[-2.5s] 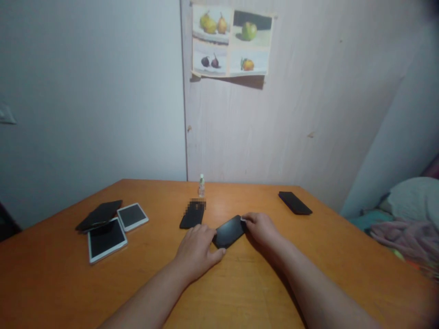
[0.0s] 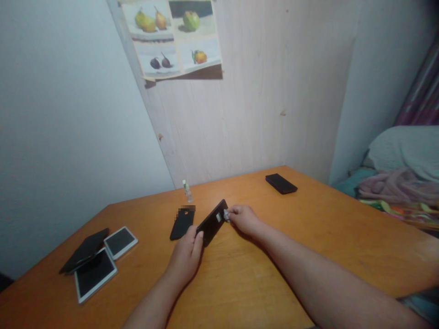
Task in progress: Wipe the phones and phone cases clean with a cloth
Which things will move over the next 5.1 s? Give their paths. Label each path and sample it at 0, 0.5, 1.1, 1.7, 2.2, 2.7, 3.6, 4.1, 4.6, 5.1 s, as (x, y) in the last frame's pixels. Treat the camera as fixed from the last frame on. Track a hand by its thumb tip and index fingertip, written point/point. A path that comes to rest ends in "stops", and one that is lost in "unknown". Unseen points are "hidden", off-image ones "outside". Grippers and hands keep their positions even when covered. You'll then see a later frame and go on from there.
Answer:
black smartphone: (212, 223) (213, 226) (213, 227) (214, 229) (213, 230) (215, 227) (221, 231) (221, 229) (219, 233) (219, 233)
small white cleaning wipe: (226, 216) (229, 217) (223, 221) (223, 220) (218, 223) (203, 236) (204, 240) (205, 230) (218, 223) (228, 225)
left hand: (202, 233)/(204, 236) (201, 230)/(203, 227) (212, 244)/(204, 232) (214, 247)/(207, 232) (213, 248)/(207, 233) (211, 248)/(202, 231) (212, 251)/(204, 226) (212, 252)/(202, 224) (214, 252)/(204, 226) (214, 252)/(206, 230)
right hand: (228, 214)/(224, 217) (231, 215)/(229, 218) (227, 220)/(226, 222) (229, 221)/(224, 221) (221, 238)/(218, 221) (211, 254)/(205, 240) (209, 247)/(203, 239) (212, 240)/(208, 230) (222, 238)/(218, 226) (232, 232)/(227, 232)

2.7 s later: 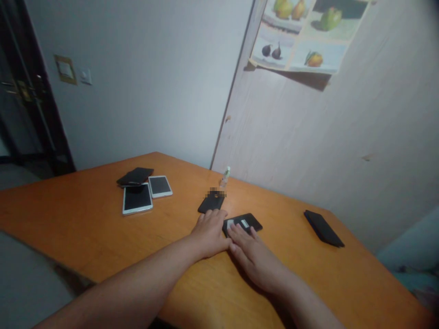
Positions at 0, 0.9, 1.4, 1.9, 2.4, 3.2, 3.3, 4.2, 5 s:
black smartphone: (242, 224) (248, 231) (249, 229) (245, 232) stops
small white cleaning wipe: (230, 225) (228, 228) (232, 220) (246, 222) (253, 229) (239, 243) (254, 238) (254, 235) (257, 227)
right hand: (234, 246)/(229, 229) (232, 237)/(226, 226) (237, 234)/(232, 222) (245, 237)/(242, 225) (256, 239)/(249, 235) (244, 241)/(245, 242) (255, 236)/(257, 239) (255, 229)/(256, 234) (258, 229)/(255, 228)

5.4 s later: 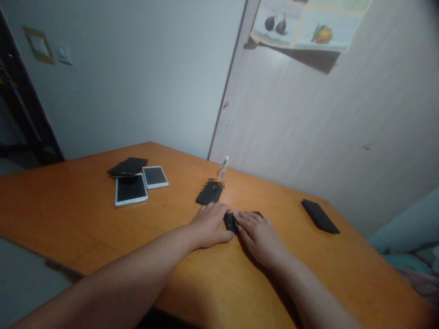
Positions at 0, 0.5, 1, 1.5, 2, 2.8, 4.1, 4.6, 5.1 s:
small white cleaning wipe: (236, 217) (245, 212) (240, 213) (231, 213) (229, 217) (246, 213) (246, 220) (235, 224) hidden
left hand: (232, 235)/(231, 214) (232, 235)/(230, 212) (233, 235)/(231, 210) (231, 234)/(231, 205) (233, 234)/(231, 206) (233, 236)/(232, 211) stops
right hand: (241, 228)/(233, 216) (243, 222)/(243, 213) (239, 223)/(236, 213) (234, 225)/(230, 214) (233, 228)/(229, 216) (246, 224)/(243, 215) (247, 229)/(242, 223) (242, 235)/(234, 228) unknown

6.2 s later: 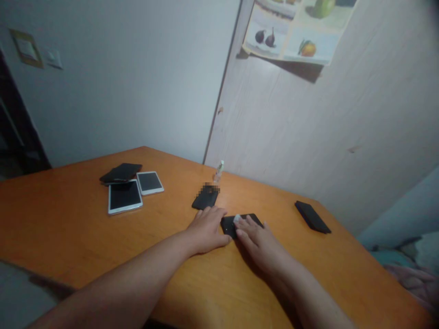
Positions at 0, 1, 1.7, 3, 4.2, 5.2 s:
small white cleaning wipe: (237, 219) (226, 215) (255, 215) (260, 210) (263, 209) (254, 217)
left hand: (230, 238)/(228, 217) (227, 234)/(228, 216) (230, 239)/(229, 223) (234, 221)/(230, 225) (233, 221)/(227, 228) (231, 217)/(226, 226)
right hand: (240, 231)/(234, 223) (232, 225)/(226, 215) (250, 228)/(248, 216) (260, 212)/(256, 209) (261, 206)/(258, 211) (253, 213)/(254, 217)

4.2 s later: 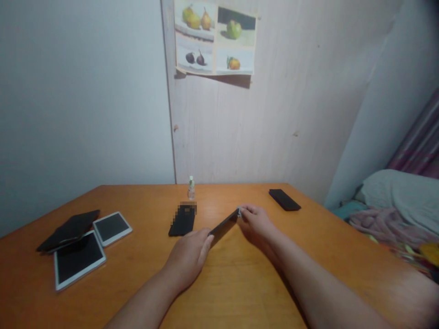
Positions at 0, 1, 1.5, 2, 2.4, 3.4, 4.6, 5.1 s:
small white cleaning wipe: (240, 212) (236, 222) (235, 216) (236, 224) (238, 224) (233, 222) (238, 220) (225, 231)
right hand: (237, 210)/(237, 216) (233, 219)/(235, 222) (233, 217)/(236, 221) (233, 219)/(236, 223) (233, 218)/(237, 222) (231, 213)/(229, 218) (237, 211)/(236, 220) (227, 221)/(224, 227)

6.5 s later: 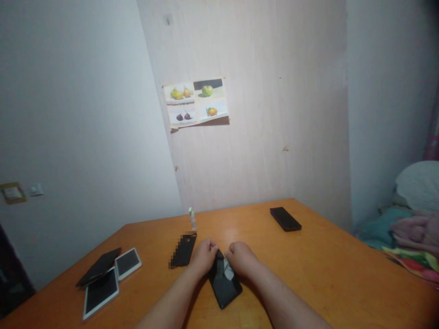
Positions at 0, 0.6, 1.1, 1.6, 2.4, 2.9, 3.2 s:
small white cleaning wipe: (228, 269) (230, 254) (222, 247) (231, 250) (232, 259) (241, 288) (231, 272)
left hand: (215, 247)/(215, 251) (218, 242)/(219, 249) (224, 246)/(223, 251) (230, 302)/(218, 251) (225, 312)/(217, 252) (225, 314)/(219, 254) (221, 314)/(217, 252)
right hand: (227, 254)/(229, 261) (227, 240)/(230, 247) (220, 245)/(223, 250) (232, 247)/(231, 248) (232, 258)/(232, 262) (242, 281)/(238, 282) (234, 268)/(231, 266)

